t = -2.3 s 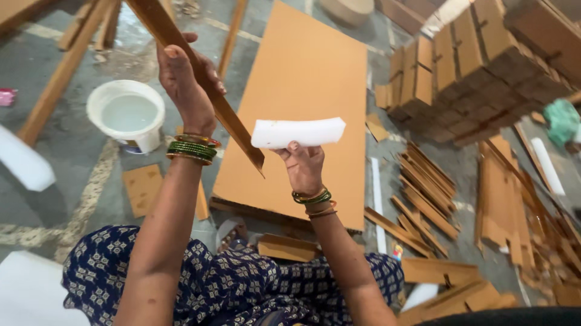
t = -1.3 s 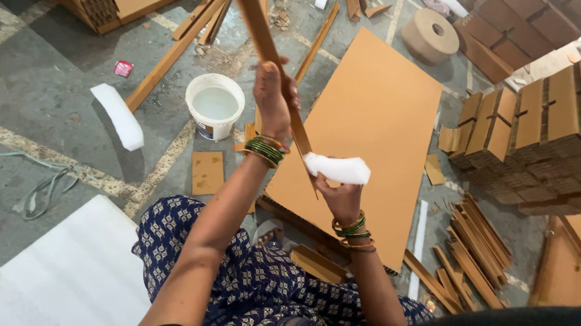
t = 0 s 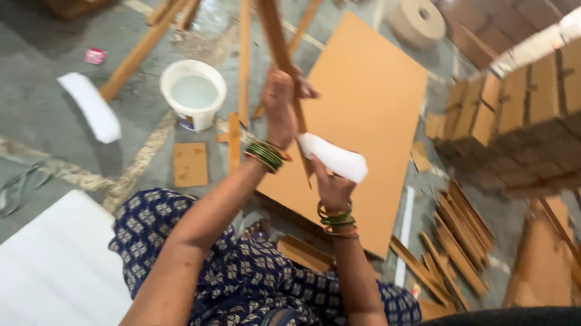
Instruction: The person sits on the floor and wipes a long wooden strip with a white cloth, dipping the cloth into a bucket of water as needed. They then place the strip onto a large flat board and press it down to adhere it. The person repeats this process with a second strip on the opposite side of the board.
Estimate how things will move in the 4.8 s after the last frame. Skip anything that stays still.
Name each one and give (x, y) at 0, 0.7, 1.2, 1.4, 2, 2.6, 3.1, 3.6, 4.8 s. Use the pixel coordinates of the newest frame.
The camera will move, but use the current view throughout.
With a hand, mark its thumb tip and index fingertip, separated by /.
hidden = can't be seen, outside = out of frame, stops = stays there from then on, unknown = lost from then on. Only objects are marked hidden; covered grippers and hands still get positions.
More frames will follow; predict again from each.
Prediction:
long brown cardboard angle strip: (281, 56) (258, 55) (293, 64) (265, 57) (274, 80) (333, 119) (384, 174) (356, 164) (355, 174)
white foam piece: (334, 158) (343, 155) (350, 137) (341, 151) (335, 133) (381, 165) (423, 216) (394, 197) (309, 130)
left hand: (282, 73)/(295, 70) (272, 71)/(282, 45) (315, 101)/(320, 58) (290, 74)/(279, 33) (279, 88)/(287, 61) (318, 90)/(322, 86) (382, 150)/(382, 134) (271, 106)/(291, 79) (241, 94)/(251, 65)
right hand: (313, 157)/(322, 148) (322, 153)/(342, 146) (324, 135)/(341, 123) (324, 148)/(341, 138) (314, 133)/(328, 120) (367, 164)/(373, 156) (407, 210)/(414, 205) (385, 193)/(388, 185) (296, 128)/(302, 114)

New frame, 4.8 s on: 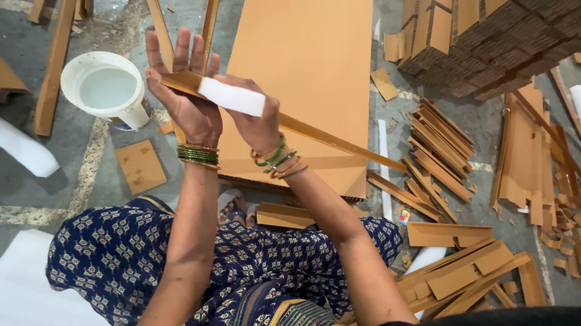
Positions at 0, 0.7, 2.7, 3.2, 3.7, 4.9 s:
long brown cardboard angle strip: (304, 129) (302, 134) (301, 53) (269, 57) (282, 80) (310, 64)
white foam piece: (232, 96) (206, 47) (150, 150) stops
left hand: (145, 75)/(148, 38) (149, 79)/(147, 44) outside/(3, 25) outside/(8, 22) outside/(91, 5) (161, 60)/(175, 46)
right hand: (222, 97)/(222, 80) (214, 77)/(220, 61) (166, 164)/(161, 154) (212, 151)/(210, 133) (365, 118)/(366, 91) (386, 50)/(372, 56)

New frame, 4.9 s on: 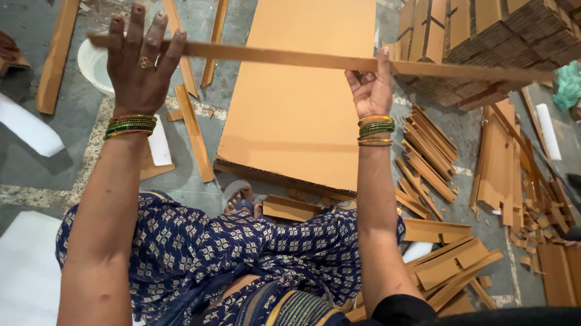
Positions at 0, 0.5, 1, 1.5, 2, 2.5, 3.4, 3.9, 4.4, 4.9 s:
long brown cardboard angle strip: (313, 60) (323, 40) (274, 4) (212, 23) (203, 50) (208, 54) (215, 63) (224, 60) (227, 58) (231, 49)
left hand: (163, 45)/(180, 32) (158, 49)/(170, 40) (220, 92)/(219, 69) (201, 80)/(204, 88) (199, 104)/(201, 109) (211, 110)/(209, 110) (214, 118)/(212, 114) (216, 122)/(213, 118) stops
right hand: (387, 51)/(372, 56) (389, 28)/(368, 28) unknown

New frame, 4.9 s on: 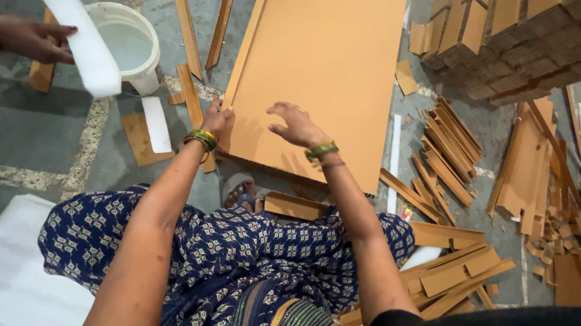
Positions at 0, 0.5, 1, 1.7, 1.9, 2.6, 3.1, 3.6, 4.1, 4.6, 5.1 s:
long brown cardboard angle strip: (252, 27) (253, 23) (255, 28) (251, 37) (252, 37) (254, 45) (245, 56) (233, 57) (235, 63) (241, 51) (254, 39)
large flat cardboard board: (316, 68) (316, 68) (316, 68) (316, 68) (316, 68) (316, 68) (313, 77) (303, 83) (306, 85) (315, 80) (315, 80)
left hand: (232, 110)/(228, 104) (232, 114)/(225, 107) (235, 114)/(230, 108) (225, 121)/(225, 117) (229, 127)/(230, 122) (250, 134)/(239, 121) (242, 139)/(235, 123) (227, 129)/(220, 121) (221, 123)/(221, 119) (223, 127)/(220, 122) (230, 132)/(225, 113)
right hand: (271, 127)/(270, 111) (230, 72)/(237, 55) (235, 73)/(241, 54) (234, 72)/(241, 53) (236, 75)/(243, 55) (260, 77)/(270, 55) (381, 132)/(382, 150) (371, 138)/(371, 154) (373, 136)/(373, 153) (311, 105)/(323, 91) (222, 85)/(237, 64)

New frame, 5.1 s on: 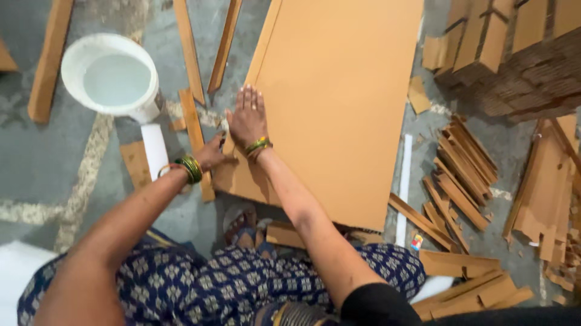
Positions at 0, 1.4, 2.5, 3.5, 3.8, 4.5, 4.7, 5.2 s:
long brown cardboard angle strip: (259, 59) (254, 51) (262, 60) (249, 73) (248, 73) (252, 71) (253, 69) (254, 66)
left hand: (235, 154)/(230, 134) (223, 185)/(220, 162) (227, 190)/(224, 166) (237, 105)/(230, 115) (247, 108)/(237, 105) (246, 111)/(232, 93) (240, 95)/(226, 76) (252, 91)/(241, 72)
right hand: (226, 109)/(242, 86) (252, 17)/outside (254, 24)/outside (237, 145)/(232, 124) (229, 154)/(226, 141) (217, 193)/(214, 181) (219, 192)/(218, 181) (215, 195)/(213, 173)

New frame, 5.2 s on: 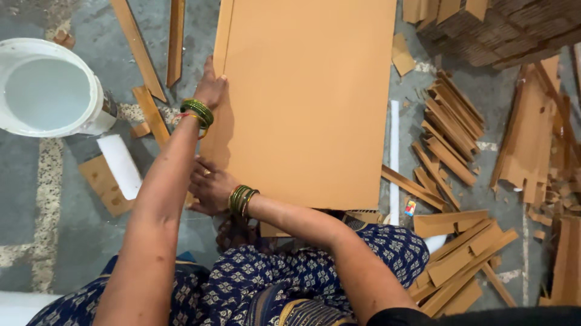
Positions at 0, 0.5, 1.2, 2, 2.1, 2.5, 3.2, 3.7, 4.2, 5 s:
long brown cardboard angle strip: (221, 50) (237, 46) (230, 36) (224, 36) (231, 30) (235, 19) (231, 36) (228, 40) (222, 42) (223, 44)
left hand: (223, 78)/(209, 55) (242, 77)/(227, 53) (227, 99)/(219, 84) (228, 113)/(210, 84) (230, 118)/(211, 91) (236, 119)/(218, 108) (241, 120)/(223, 112) (240, 118)/(237, 110) (229, 137)/(215, 126) (203, 133)/(167, 122)
right hand: (192, 206)/(188, 181) (190, 201)/(194, 194) (185, 188)/(185, 177) (223, 101)/(218, 92) (182, 60)/(186, 23) (180, 70)/(191, 34) (204, 23)/outside (184, 95)/(166, 63) (196, 94)/(210, 92) (192, 93)/(208, 91)

